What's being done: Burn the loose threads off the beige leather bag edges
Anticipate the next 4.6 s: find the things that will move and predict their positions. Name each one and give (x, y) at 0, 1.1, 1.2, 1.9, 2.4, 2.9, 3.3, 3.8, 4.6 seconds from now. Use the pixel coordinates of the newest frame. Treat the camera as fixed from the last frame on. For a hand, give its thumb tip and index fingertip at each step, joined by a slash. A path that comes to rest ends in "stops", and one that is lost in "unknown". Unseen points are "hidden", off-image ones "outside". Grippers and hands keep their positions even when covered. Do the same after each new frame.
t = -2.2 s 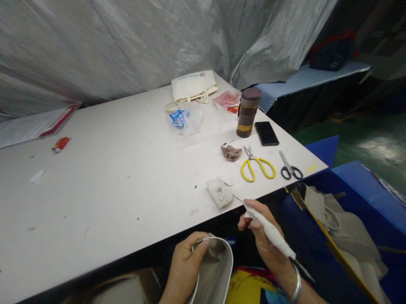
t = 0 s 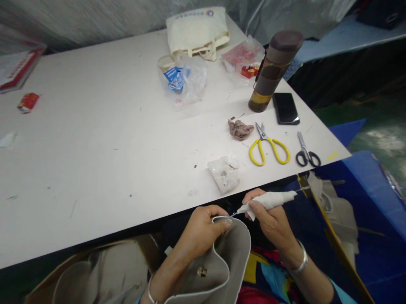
beige leather bag: (219, 263) (220, 251) (219, 251) (214, 251) (214, 257) (215, 260) (215, 259) (214, 262) (216, 288)
white thread-burning tool: (270, 200) (280, 195) (283, 189) (251, 176) (270, 198) (265, 206) (258, 206) (266, 240) (253, 244)
left hand: (230, 226)/(229, 224) (224, 222)/(223, 224) (223, 220)/(221, 222) (220, 218)/(217, 219) (222, 219)/(221, 205) (224, 220)/(222, 209) (225, 219)/(221, 208) (222, 219)/(219, 209) (226, 231)/(219, 215)
right hand: (247, 199)/(245, 206) (255, 189)/(251, 194) (256, 182)/(254, 185) (230, 175)/(234, 178) (248, 195)/(245, 201) (239, 205)/(239, 212) (235, 205)/(235, 210) (232, 236)/(230, 230) (229, 237)/(229, 224)

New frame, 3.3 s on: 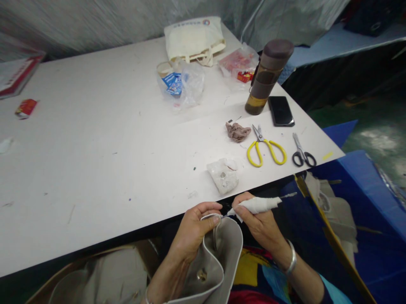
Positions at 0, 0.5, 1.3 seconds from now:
beige leather bag: (216, 260) (216, 262) (217, 288)
white thread-burning tool: (257, 205) (266, 238) (253, 243)
left hand: (225, 219)/(221, 208) (223, 219)/(219, 210) (226, 231)/(219, 216)
right hand: (235, 205)/(235, 210) (233, 236)/(230, 230) (229, 237)/(229, 224)

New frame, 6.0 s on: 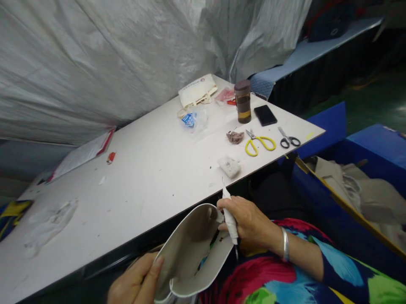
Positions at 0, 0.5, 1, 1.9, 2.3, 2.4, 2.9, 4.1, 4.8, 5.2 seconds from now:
beige leather bag: (193, 252) (214, 243) (218, 241) (214, 226) (183, 210) (192, 209) (238, 209) (237, 211) stops
white thread-burning tool: (230, 217) (241, 208) (237, 210) (238, 198) (266, 169) (265, 164) (258, 160) (260, 158) (257, 169) (254, 169)
right hand: (220, 227)/(218, 212) (226, 209)/(230, 200) (229, 209)/(227, 204) (226, 194)/(226, 191) (252, 166)/(246, 160) (252, 162)/(246, 160) (240, 160)/(243, 162) (243, 161)/(245, 167) (244, 173)/(247, 180) (241, 174)/(243, 180)

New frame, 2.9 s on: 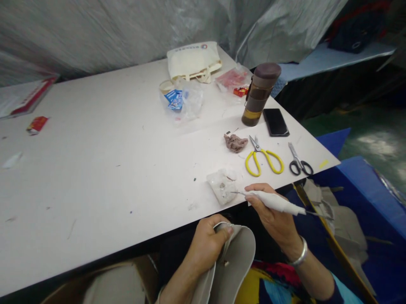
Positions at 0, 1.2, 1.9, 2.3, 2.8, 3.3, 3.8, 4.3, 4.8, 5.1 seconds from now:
beige leather bag: (228, 266) (228, 271) (230, 279) (228, 280) (228, 272) (218, 267) (216, 268) (214, 271) stops
white thread-burning tool: (275, 202) (278, 199) (266, 209) (262, 209) (270, 216) (273, 189) (259, 183) (261, 192) (256, 209) (252, 209)
left hand: (234, 229)/(232, 234) (236, 232)/(234, 235) (236, 238)/(239, 241) (233, 237)/(235, 240) (230, 236)/(231, 238) (219, 223)/(216, 225) (221, 225)/(216, 227) (216, 224)/(213, 225) stops
right hand: (247, 195)/(247, 193) (250, 196)/(249, 201) (246, 210)/(247, 219) (241, 212)/(243, 219) (248, 213)/(246, 222) (249, 184)/(248, 188) (237, 182)/(239, 186) (235, 190)/(238, 192) (233, 210)/(232, 215) (230, 209)/(230, 216)

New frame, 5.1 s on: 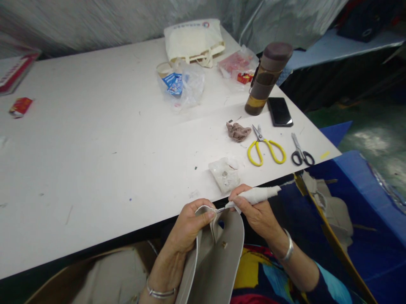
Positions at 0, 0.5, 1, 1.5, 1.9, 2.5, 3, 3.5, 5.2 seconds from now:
beige leather bag: (216, 256) (212, 259) (212, 283) outside outside outside outside outside hidden
white thread-burning tool: (256, 196) (251, 200) (276, 267) (257, 276) (256, 296) outside (247, 274) (248, 259) outside
left hand: (218, 213)/(214, 214) (215, 211)/(210, 213) (209, 222)/(204, 222) (214, 262)/(212, 262) (224, 278)/(218, 275) (198, 287)/(199, 264) outside outside unknown
right hand: (233, 196)/(232, 203) (229, 204)/(227, 202) (238, 256)/(227, 235) (218, 279)/(222, 249) outside/(226, 277) (240, 294)/(241, 294) (219, 262)/(224, 259) (218, 252)/(225, 249) (249, 295)/(237, 271)

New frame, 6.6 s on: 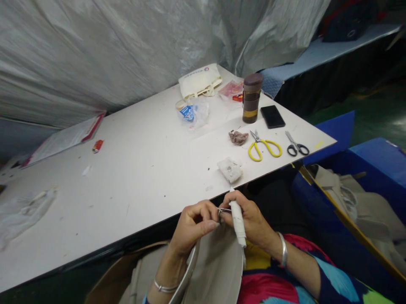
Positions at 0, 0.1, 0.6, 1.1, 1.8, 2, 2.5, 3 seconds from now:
beige leather bag: (214, 263) (215, 258) (216, 245) (172, 224) (228, 222) (228, 223) (227, 227) (227, 227)
white thread-burning tool: (237, 220) (237, 217) (237, 209) (275, 179) (263, 168) (258, 167) (241, 168) (258, 165)
left hand: (218, 223)/(208, 227) (221, 225)/(219, 204) (220, 209)/(220, 210) (168, 195)/(167, 202) (232, 197)/(234, 202) (233, 200)/(234, 203) stops
right hand: (222, 216)/(224, 211) (223, 214)/(224, 208) (223, 203)/(225, 198) (256, 172)/(253, 173) (244, 167)/(246, 168) (240, 167)/(242, 168) (227, 167)/(235, 171) (238, 166)/(241, 169)

